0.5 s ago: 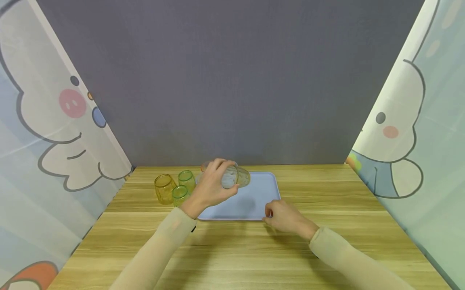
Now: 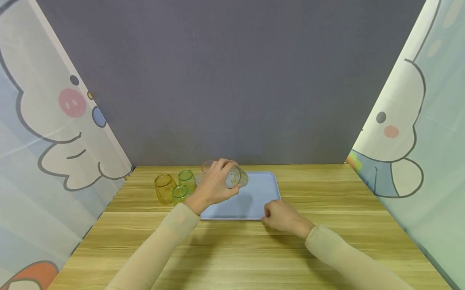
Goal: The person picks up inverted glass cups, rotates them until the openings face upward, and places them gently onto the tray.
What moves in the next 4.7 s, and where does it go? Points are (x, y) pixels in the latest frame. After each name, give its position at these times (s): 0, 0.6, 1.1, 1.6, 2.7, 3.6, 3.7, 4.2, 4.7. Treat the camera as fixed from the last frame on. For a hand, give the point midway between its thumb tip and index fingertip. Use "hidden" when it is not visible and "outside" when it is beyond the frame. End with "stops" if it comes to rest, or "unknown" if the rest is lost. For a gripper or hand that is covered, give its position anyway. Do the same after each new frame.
pale amber glass cup: (235, 177) (234, 178) (232, 179) (231, 180) (230, 183) stops

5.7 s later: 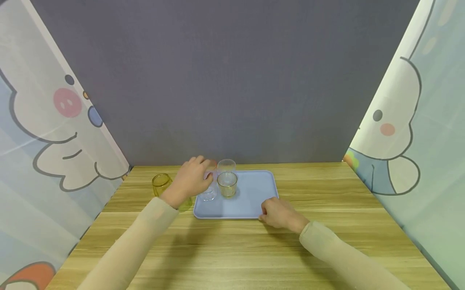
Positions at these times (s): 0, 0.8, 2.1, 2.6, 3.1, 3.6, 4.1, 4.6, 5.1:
green glass cup: (185, 205) (185, 205) (184, 199) (185, 196) (187, 194) (193, 188) (200, 186) (206, 184) (212, 179)
left hand: (210, 173) (187, 183) (182, 191) (181, 190) (184, 188) (189, 184) (197, 181) (202, 179) (207, 177)

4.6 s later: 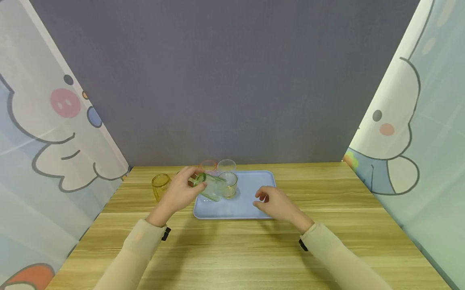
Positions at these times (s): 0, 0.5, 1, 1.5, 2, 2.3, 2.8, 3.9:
green glass cup: (210, 186) (219, 183) (226, 182) (233, 183) (238, 188) (238, 189) (238, 189) hidden
left hand: (203, 179) (208, 178) (213, 176) (222, 179) (226, 184) stops
right hand: (255, 205) (249, 195) (248, 187) (248, 184) (249, 186) stops

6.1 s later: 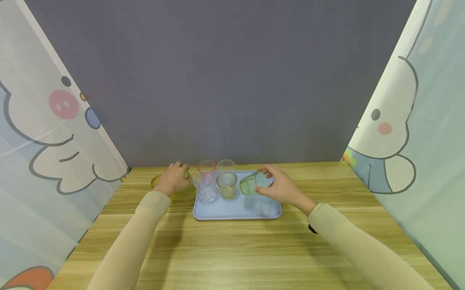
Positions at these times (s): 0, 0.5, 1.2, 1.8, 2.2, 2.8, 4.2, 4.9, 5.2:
green glass cup: (254, 184) (255, 185) (255, 181) (255, 175) (255, 170) (252, 167) (249, 172) (245, 171) (244, 171)
right hand: (255, 182) (256, 182) (255, 179) (253, 175) (253, 170) (250, 165) (246, 170) (241, 169) (239, 169)

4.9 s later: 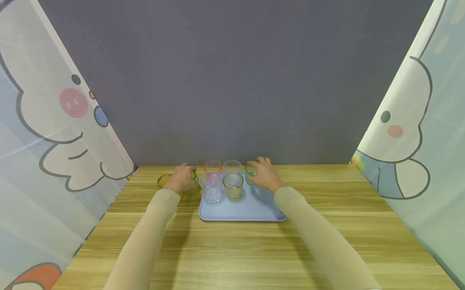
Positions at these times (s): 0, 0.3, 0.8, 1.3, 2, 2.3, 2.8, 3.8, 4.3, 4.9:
green glass cup: (193, 183) (193, 183) (193, 183) (194, 182) (193, 180) (194, 176) (195, 170) (200, 166) (207, 166) (214, 170)
left hand: (192, 177) (192, 177) (191, 177) (192, 177) (192, 175) (192, 173) (190, 168) (195, 162) (200, 165) (206, 170)
right hand: (248, 170) (246, 170) (247, 170) (254, 174) (255, 182) (256, 183) (256, 181) stops

